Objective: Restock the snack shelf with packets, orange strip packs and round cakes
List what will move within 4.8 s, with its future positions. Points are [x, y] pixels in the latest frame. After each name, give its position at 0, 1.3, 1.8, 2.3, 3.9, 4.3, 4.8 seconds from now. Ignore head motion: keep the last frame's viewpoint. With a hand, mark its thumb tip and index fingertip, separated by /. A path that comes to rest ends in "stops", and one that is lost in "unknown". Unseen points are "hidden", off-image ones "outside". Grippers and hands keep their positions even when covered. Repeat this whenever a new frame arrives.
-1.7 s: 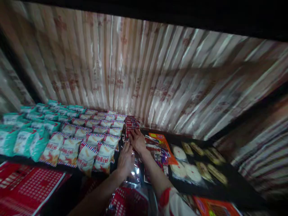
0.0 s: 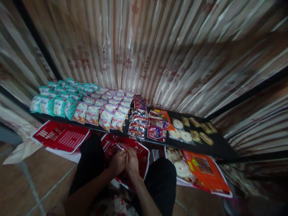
red and purple foil snack packet: hidden [118, 156] [119, 161] [122, 162] [130, 149] [140, 148] [148, 146]
right hand: [128, 155]/[124, 150] [117, 163]/[116, 162] unknown

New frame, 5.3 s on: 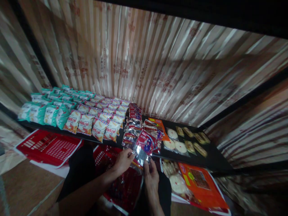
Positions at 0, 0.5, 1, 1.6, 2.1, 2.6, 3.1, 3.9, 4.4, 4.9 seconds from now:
red and purple foil snack packet: [143, 148] [138, 133] [135, 128] [134, 127] [134, 128] [135, 125] [133, 122] stops
left hand: [133, 155]/[134, 158] [131, 141]/[132, 136] [129, 132]/[129, 126] [127, 133]/[128, 127] [129, 133]/[129, 127] [136, 133]/[137, 127] stops
right hand: [146, 161]/[147, 157] [144, 142]/[147, 136] [142, 133]/[141, 128] [140, 133]/[139, 129] [139, 134]/[139, 129] [139, 134]/[139, 129] [136, 122]/[135, 118] [131, 120]/[133, 115] unknown

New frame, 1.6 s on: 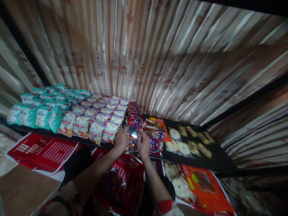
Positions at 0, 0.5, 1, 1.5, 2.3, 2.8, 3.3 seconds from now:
left hand: [126, 135]/[127, 128] [128, 135]/[129, 129] [136, 136]/[137, 128] stops
right hand: [140, 135]/[139, 131] [139, 136]/[140, 131] [139, 136]/[139, 131] [136, 123]/[135, 118] [131, 121]/[132, 115] unknown

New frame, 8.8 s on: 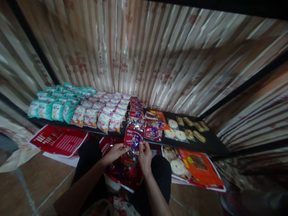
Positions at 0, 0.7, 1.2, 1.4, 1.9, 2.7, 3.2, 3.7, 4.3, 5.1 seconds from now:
red and purple foil snack packet: [133, 143] [135, 142] [136, 137] [137, 135] [141, 129] [143, 113] [138, 105] [137, 104] stops
left hand: [129, 149]/[130, 150] [132, 147]/[130, 150] [133, 140]/[132, 143] [135, 136]/[133, 139] [139, 130]/[138, 131] [139, 117]/[140, 112] unknown
right hand: [141, 143]/[139, 145] [144, 142]/[142, 142] [144, 139]/[141, 138] [142, 141]/[142, 137] [147, 133]/[150, 130] [149, 116]/[151, 112] [145, 105]/[143, 105] [142, 103]/[140, 106] [140, 103]/[140, 105] [138, 103]/[139, 105]

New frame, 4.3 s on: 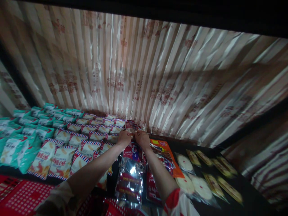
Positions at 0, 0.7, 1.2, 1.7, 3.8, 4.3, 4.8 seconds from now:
right hand: [136, 132]/[136, 136] [134, 132]/[135, 134] [135, 135]/[134, 134] [134, 147]/[131, 146] outside outside outside

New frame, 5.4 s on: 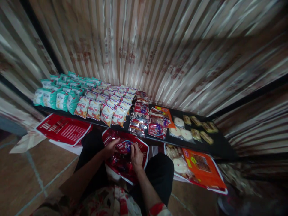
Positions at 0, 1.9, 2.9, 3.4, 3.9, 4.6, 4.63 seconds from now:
red and purple foil snack packet: [124, 151] [144, 124] [145, 102] [144, 97] [143, 96] [142, 93] [142, 93]
left hand: [120, 138]/[125, 143] [143, 124]/[142, 126] unknown
right hand: [133, 146]/[130, 145] [151, 125]/[154, 121] [151, 106]/[149, 106] [150, 100]/[147, 103] [147, 101]/[147, 101] [144, 94]/[143, 97] [144, 94]/[142, 96]

